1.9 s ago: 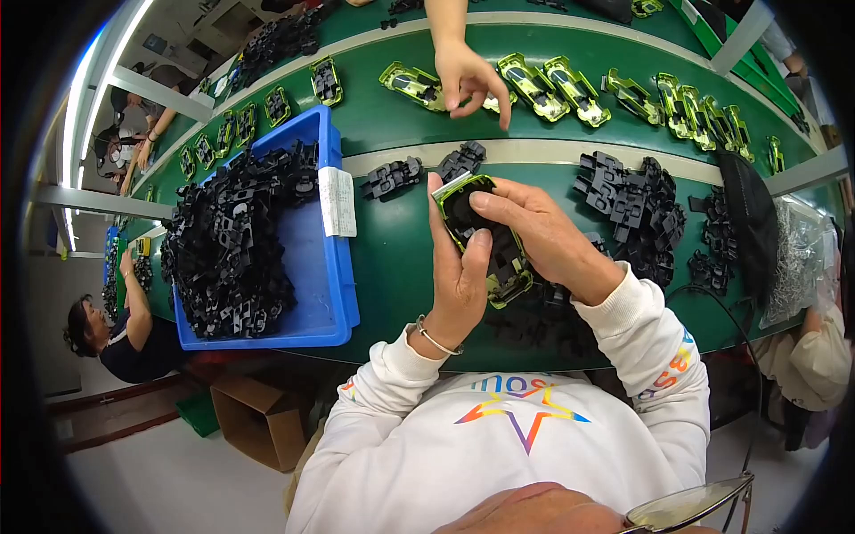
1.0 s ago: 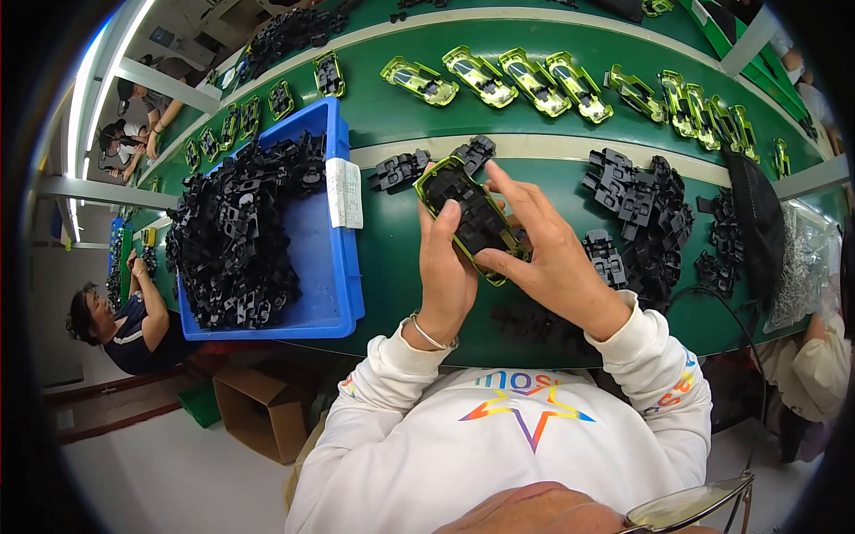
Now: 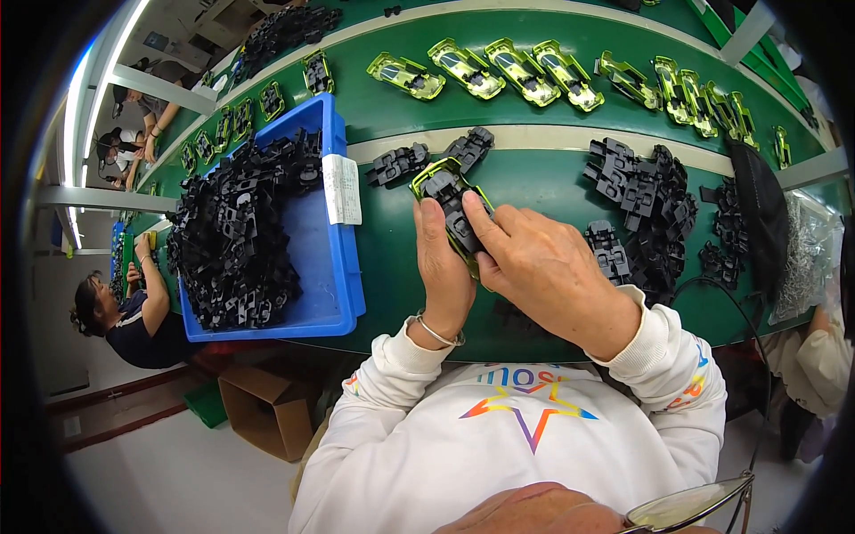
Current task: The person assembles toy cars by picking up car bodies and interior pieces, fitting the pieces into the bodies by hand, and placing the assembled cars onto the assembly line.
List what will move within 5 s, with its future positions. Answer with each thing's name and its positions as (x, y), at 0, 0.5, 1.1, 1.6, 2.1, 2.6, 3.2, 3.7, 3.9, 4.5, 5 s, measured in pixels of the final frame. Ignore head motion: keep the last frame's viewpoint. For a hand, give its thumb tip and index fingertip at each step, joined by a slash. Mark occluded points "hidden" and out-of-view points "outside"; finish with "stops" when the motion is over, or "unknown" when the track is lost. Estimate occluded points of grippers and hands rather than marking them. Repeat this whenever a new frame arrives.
lime green toy car body: (456, 216) (448, 215) (440, 214) (448, 226) (465, 206) (499, 131) (380, 89) (316, 99) stops
lime green toy car body: (406, 76) (406, 76) (406, 76) (406, 76) (406, 76) (379, 86) (315, 46) (298, 255) (333, 277) (390, 239) (401, 222)
black plastic car interior: (456, 210) (448, 211) (440, 212) (443, 219) (460, 197) (494, 120) (378, 88) (316, 97) stops
black plastic car interior: (397, 163) (397, 163) (397, 163) (397, 163) (397, 163) (397, 163) (397, 163) (397, 163) (397, 163) (450, 246) (452, 219)
left hand: (415, 205)/(453, 192) (430, 190)/(456, 174) (424, 189)/(437, 171) (452, 197)/(434, 150) (472, 186)/(460, 154) (384, 81)/(352, 93) (305, 47)/(317, 54) (320, 257)/(329, 213) (361, 271)/(364, 230) (389, 224)/(392, 202) (376, 205)/(402, 185)
right hand: (492, 257)/(477, 203) (490, 258)/(472, 204) (496, 258)/(470, 207) (496, 217)/(496, 172) (488, 193)/(482, 193) (518, 130)/(507, 130) (414, 85)/(420, 73) (379, 104)/(389, 77) (415, 183)/(397, 144) (474, 258)/(451, 237) (496, 238)/(485, 193)

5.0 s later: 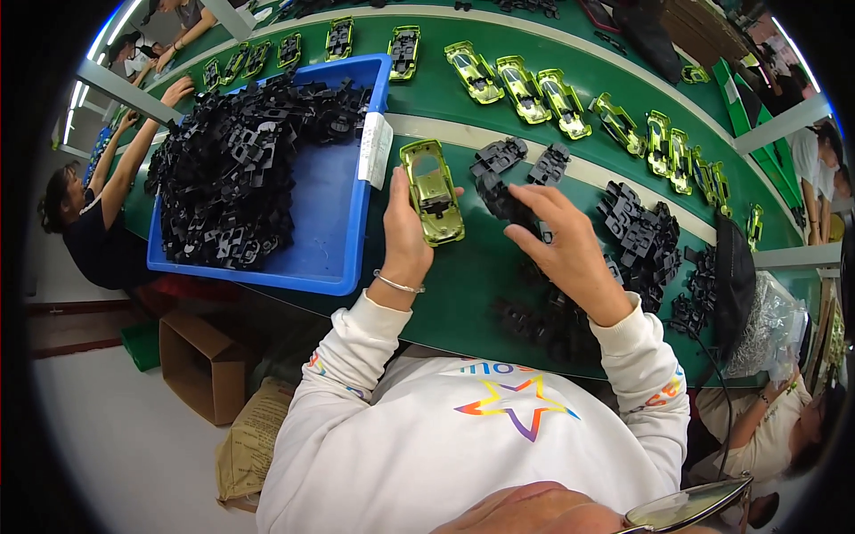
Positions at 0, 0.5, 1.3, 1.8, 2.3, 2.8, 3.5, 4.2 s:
lime green toy car body: (433, 192) (476, 188) (487, 202) (486, 172) (417, 63) (417, 50) (390, 54) (390, 54)
lime green toy car body: (474, 73) (474, 73) (474, 73) (474, 73) (446, 64) (472, 54) (541, 122) (433, 222)
black plastic car interior: (505, 202) (486, 179) (488, 191) (486, 165) (416, 57) (418, 47) (390, 53) (390, 53)
black plastic car interior: (500, 158) (500, 158) (500, 158) (500, 158) (500, 158) (500, 158) (500, 158) (498, 181)
left hand: (401, 170)/(427, 160) (446, 176)/(470, 162) (471, 185)/(477, 171) (476, 151)/(477, 137) (399, 42)/(404, 39) (408, 35)/(401, 41) (517, 74)/(525, 89) (392, 183)/(439, 178)
right hand: (515, 232)/(517, 190) (484, 220)/(491, 175) (503, 221)/(501, 182) (494, 168)/(484, 149) (434, 93)/(452, 86) (464, 63)/(477, 72) (544, 148)/(559, 146) (496, 216)/(503, 196)

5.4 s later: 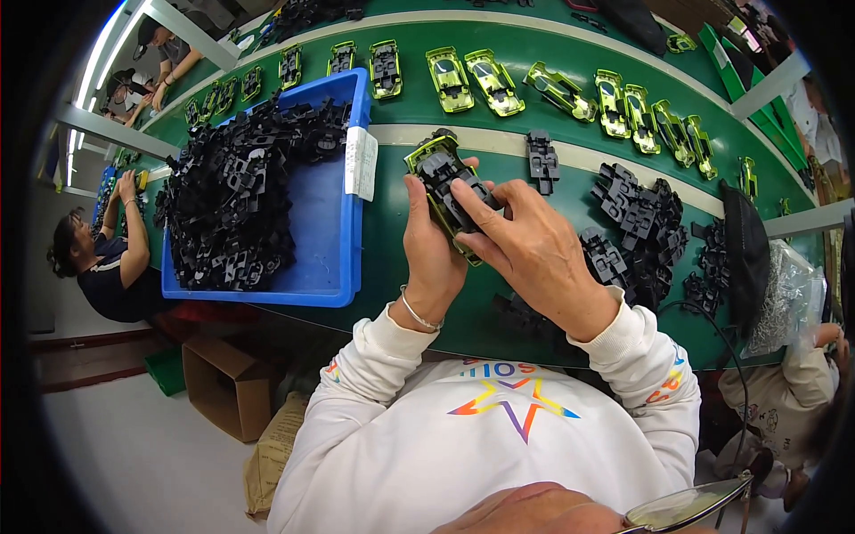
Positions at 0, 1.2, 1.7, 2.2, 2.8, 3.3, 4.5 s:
lime green toy car body: (450, 198) (445, 199) (448, 197) (458, 188) (454, 136) (386, 41) hidden
lime green toy car body: (450, 80) (450, 80) (450, 80) (450, 80) (450, 80) (450, 80) (427, 51)
black plastic car interior: (452, 188) (448, 187) (447, 186) (456, 176) (453, 120) (386, 38) hidden
black plastic car interior: (542, 160) (542, 160) (542, 160) (542, 160) (542, 160) (546, 151) (592, 165)
left hand: (401, 178)/(457, 159) (393, 180)/(453, 163) (439, 173)/(456, 154) (446, 159)/(457, 138) (468, 128)/(446, 97) (394, 37)/(374, 40) (401, 52)/(379, 53)
right hand: (473, 242)/(464, 189) (466, 246)/(456, 188) (479, 233)/(457, 186) (477, 222)/(487, 169) (475, 141)/(465, 136) (560, 174)/(563, 155) (573, 199)/(590, 151)

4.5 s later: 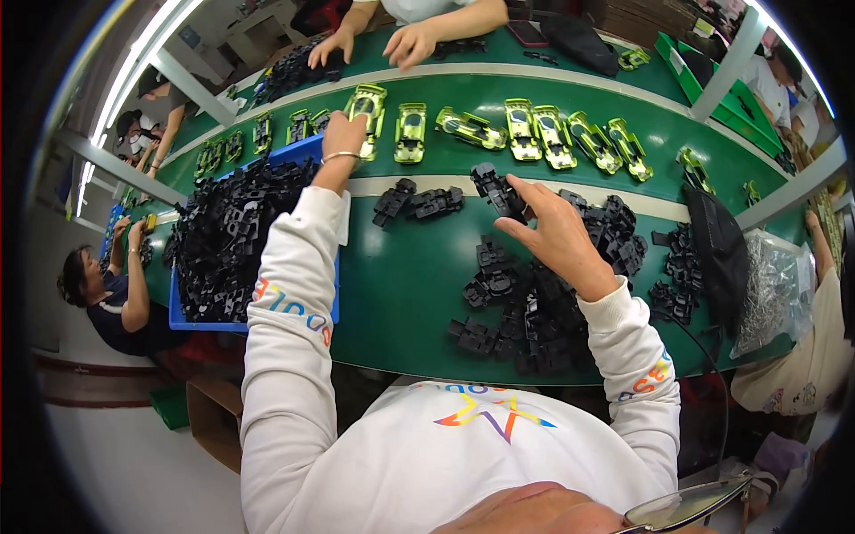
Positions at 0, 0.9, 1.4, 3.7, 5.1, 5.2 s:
lime green toy car body: (365, 119) (444, 186) (453, 200) (375, 85) (358, 103) (358, 103)
lime green toy car body: (410, 132) (410, 132) (410, 132) (410, 132) (399, 153) (411, 159)
black plastic car interior: (497, 191) (443, 178) (451, 190) (375, 84) (358, 103) (358, 103)
black plastic car interior: (436, 203) (436, 203) (436, 203) (436, 203) (514, 212) (516, 211)
left hand: (363, 116)/(347, 118) (435, 202)/(440, 168) (450, 197)/(455, 181) (351, 84)/(345, 82) (367, 132)/(390, 130) (374, 139)/(403, 138)
right hand: (503, 226)/(516, 179) (453, 219)/(465, 168) (478, 227)/(474, 184) (505, 221)/(499, 215) (521, 230)/(518, 198) (521, 231)/(521, 197)

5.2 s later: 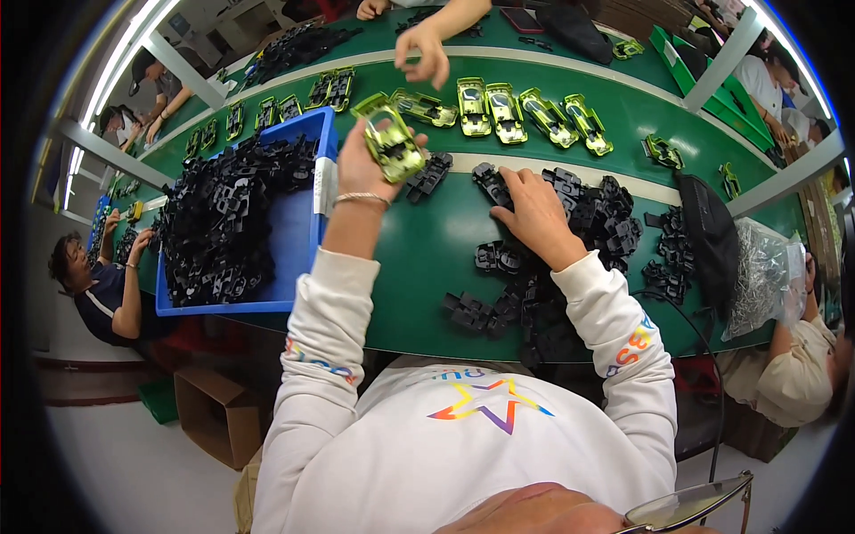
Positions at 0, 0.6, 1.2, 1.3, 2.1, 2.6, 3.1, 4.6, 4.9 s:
lime green toy car body: (389, 138) (436, 179) (437, 179) (438, 178) (449, 188) (456, 179) (446, 164) (349, 84) (349, 84)
lime green toy car body: (423, 108) (423, 108) (423, 108) (423, 108) (423, 108) (423, 108) (423, 108) (387, 109) (375, 111)
black plastic car interior: (494, 187) (433, 165) (434, 163) (435, 162) (446, 172) (456, 168) (446, 154) (349, 83) (349, 83)
black plastic car interior: (429, 176) hidden hidden hidden hidden hidden hidden (483, 200) (502, 201)
left hand: (355, 122)/(384, 121) (404, 168)/(435, 155) (405, 171)/(439, 155) (404, 172)/(440, 154) (437, 178)/(452, 167) (445, 167)/(447, 145) (443, 168)/(435, 145) (400, 115)/(354, 98) (377, 113)/(371, 120)
right hand: (501, 208)/(501, 174) (444, 203)/(450, 158) (446, 203)/(455, 153) (446, 202)/(457, 152) (465, 217)/(459, 173) (465, 167)/(460, 178) (453, 164)/(448, 163) (496, 217)/(486, 194) (514, 223)/(510, 185)

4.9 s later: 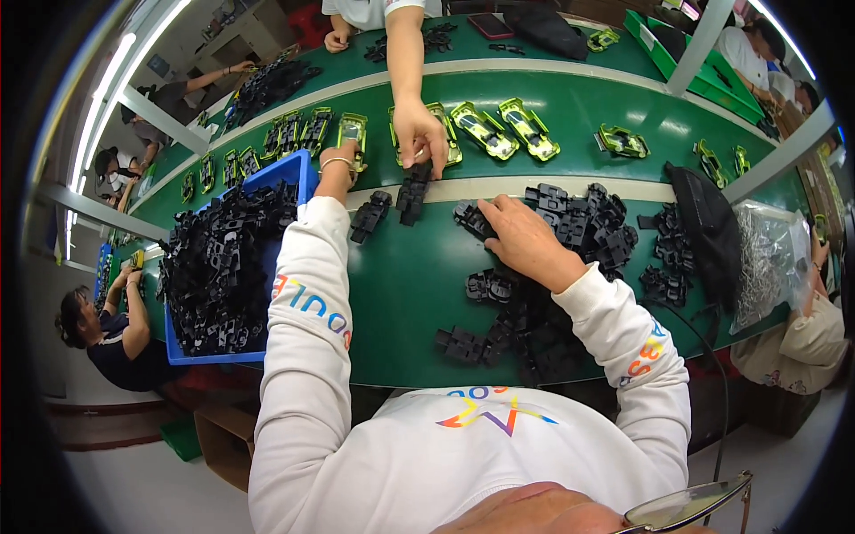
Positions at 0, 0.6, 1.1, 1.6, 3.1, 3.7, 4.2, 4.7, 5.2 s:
lime green toy car body: (351, 144) (406, 203) (404, 228) (400, 230) (424, 227) (430, 239) (437, 249) (416, 241) (425, 256)
black plastic car interior: (477, 222) (436, 194) (413, 216) (411, 221) (423, 212) (425, 223) (430, 234) (410, 232) (420, 240)
left hand: (354, 146)/(351, 153) (369, 178)/(404, 169) (377, 219)/(416, 201) (376, 225)/(417, 208) (422, 209)/(423, 188) (429, 224)/(426, 198) (415, 242)/(423, 208) (369, 229)/(417, 205) (388, 243)/(420, 223)
right hand: (492, 242)/(483, 205) (453, 229)/(450, 178) (422, 254)/(427, 203) (421, 256)/(422, 205) (439, 224)/(431, 232) (444, 220)/(438, 244) (442, 214)/(431, 239) (443, 283)/(443, 215) (453, 281)/(435, 235)

